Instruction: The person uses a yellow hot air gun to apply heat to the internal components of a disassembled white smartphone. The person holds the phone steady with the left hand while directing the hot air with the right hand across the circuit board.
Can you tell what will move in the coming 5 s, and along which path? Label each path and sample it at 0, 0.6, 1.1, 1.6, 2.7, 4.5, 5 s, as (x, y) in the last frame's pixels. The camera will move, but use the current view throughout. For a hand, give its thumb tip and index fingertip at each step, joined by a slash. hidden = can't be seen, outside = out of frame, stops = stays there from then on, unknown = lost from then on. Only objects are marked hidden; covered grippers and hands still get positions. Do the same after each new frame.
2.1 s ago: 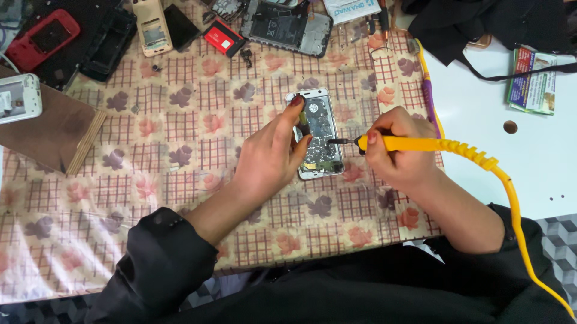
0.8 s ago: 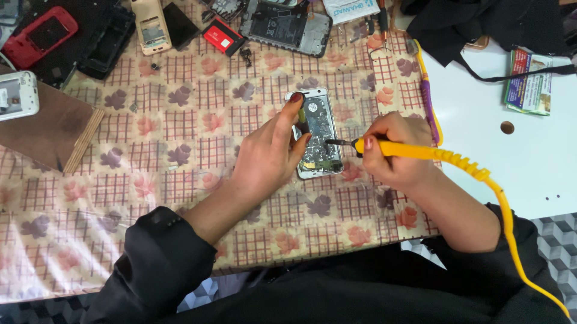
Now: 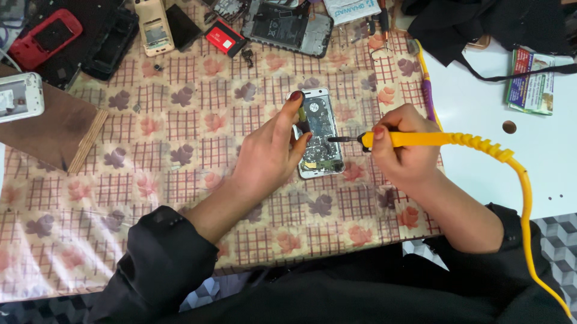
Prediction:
yellow soldering iron (heat tool): (410, 139) (404, 144) (400, 149) (400, 149) (410, 134) (406, 139) (422, 131)
right hand: (376, 126)/(385, 131) (367, 130)/(380, 135) (365, 134)/(375, 139) (364, 134)/(374, 137) (377, 125)/(385, 129) (371, 127)/(381, 133) (386, 119)/(393, 129)

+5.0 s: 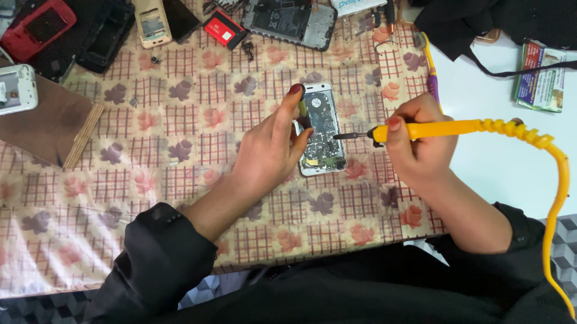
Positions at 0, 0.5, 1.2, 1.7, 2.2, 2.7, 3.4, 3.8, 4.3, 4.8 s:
yellow soldering iron (heat tool): (428, 130) (416, 136) (414, 139) (414, 138) (420, 139) (414, 141) (415, 136) (412, 139) (424, 141) (419, 145)
right hand: (391, 117)/(398, 126) (380, 124)/(389, 131) (376, 126)/(388, 133) (377, 126)/(388, 133) (381, 126)/(391, 132) (377, 127)/(388, 134) (378, 126)/(387, 130) (377, 127)/(386, 131) (388, 126)/(395, 130) (379, 132)/(389, 138)

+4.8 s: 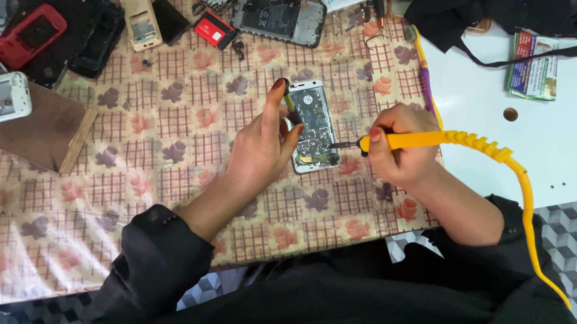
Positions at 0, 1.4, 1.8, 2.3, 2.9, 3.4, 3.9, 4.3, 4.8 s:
yellow soldering iron (heat tool): (409, 140) (407, 146) (404, 146) (406, 143) (403, 150) (402, 155) (402, 164) stops
right hand: (369, 127)/(380, 133) (368, 132)/(379, 135) (367, 132)/(378, 137) (371, 128)/(378, 133) (366, 135)/(376, 140) (366, 139)/(377, 143) (366, 143)/(374, 149) stops

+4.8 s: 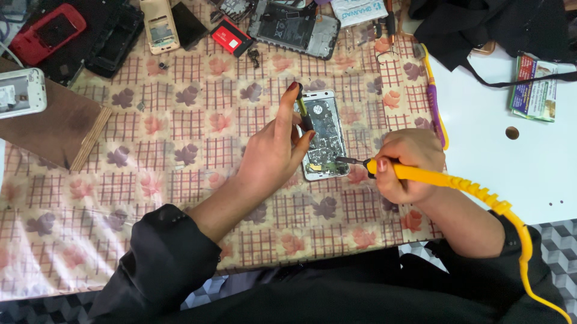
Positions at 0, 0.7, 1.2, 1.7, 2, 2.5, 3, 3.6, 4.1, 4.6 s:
yellow soldering iron (heat tool): (413, 174) (423, 147) (420, 152) (418, 160) (412, 169) (414, 172) (411, 169) (420, 162) (415, 160) (413, 162)
right hand: (379, 152)/(385, 157) (385, 138)/(392, 144) (383, 139)/(391, 145) (379, 145)/(390, 150) (378, 151)/(387, 155) (379, 151)/(387, 154) (375, 151)/(385, 152) (382, 144)/(390, 146) (379, 143)/(387, 144) (377, 146)/(385, 145)

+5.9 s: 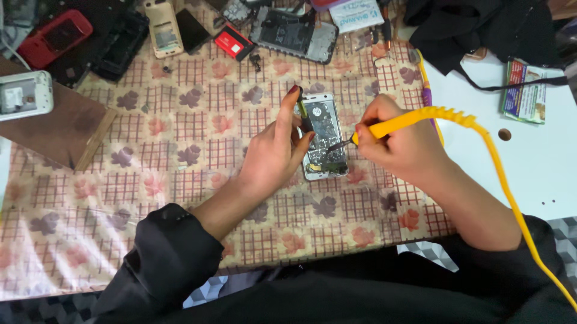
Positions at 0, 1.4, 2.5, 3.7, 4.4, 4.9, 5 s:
yellow soldering iron (heat tool): (393, 124) (395, 144) (389, 148) (389, 148) (392, 139) stops
small green and black screwdriver: (302, 111) (288, 107) (285, 106) (289, 107) (293, 108) stops
left hand: (309, 137)/(290, 90) (298, 131)/(271, 89) (296, 128)/(269, 89) (299, 131)/(275, 91) (303, 134)/(278, 91) stops
right hand: (359, 133)/(371, 126) (363, 135)/(374, 141) (357, 139)/(368, 143) (360, 138)/(366, 141) (361, 132)/(369, 136) stops

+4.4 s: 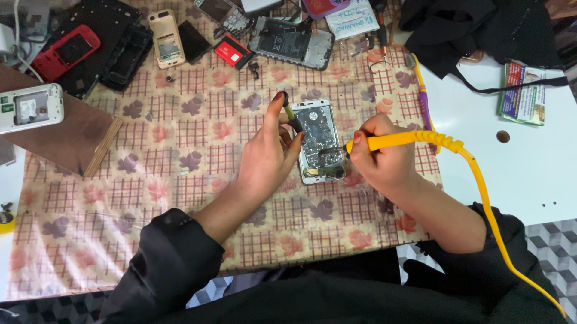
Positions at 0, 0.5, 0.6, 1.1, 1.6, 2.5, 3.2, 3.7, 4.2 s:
yellow soldering iron (heat tool): (386, 141) (390, 138) (387, 141) (384, 143) (384, 145) (384, 149) (382, 157) stops

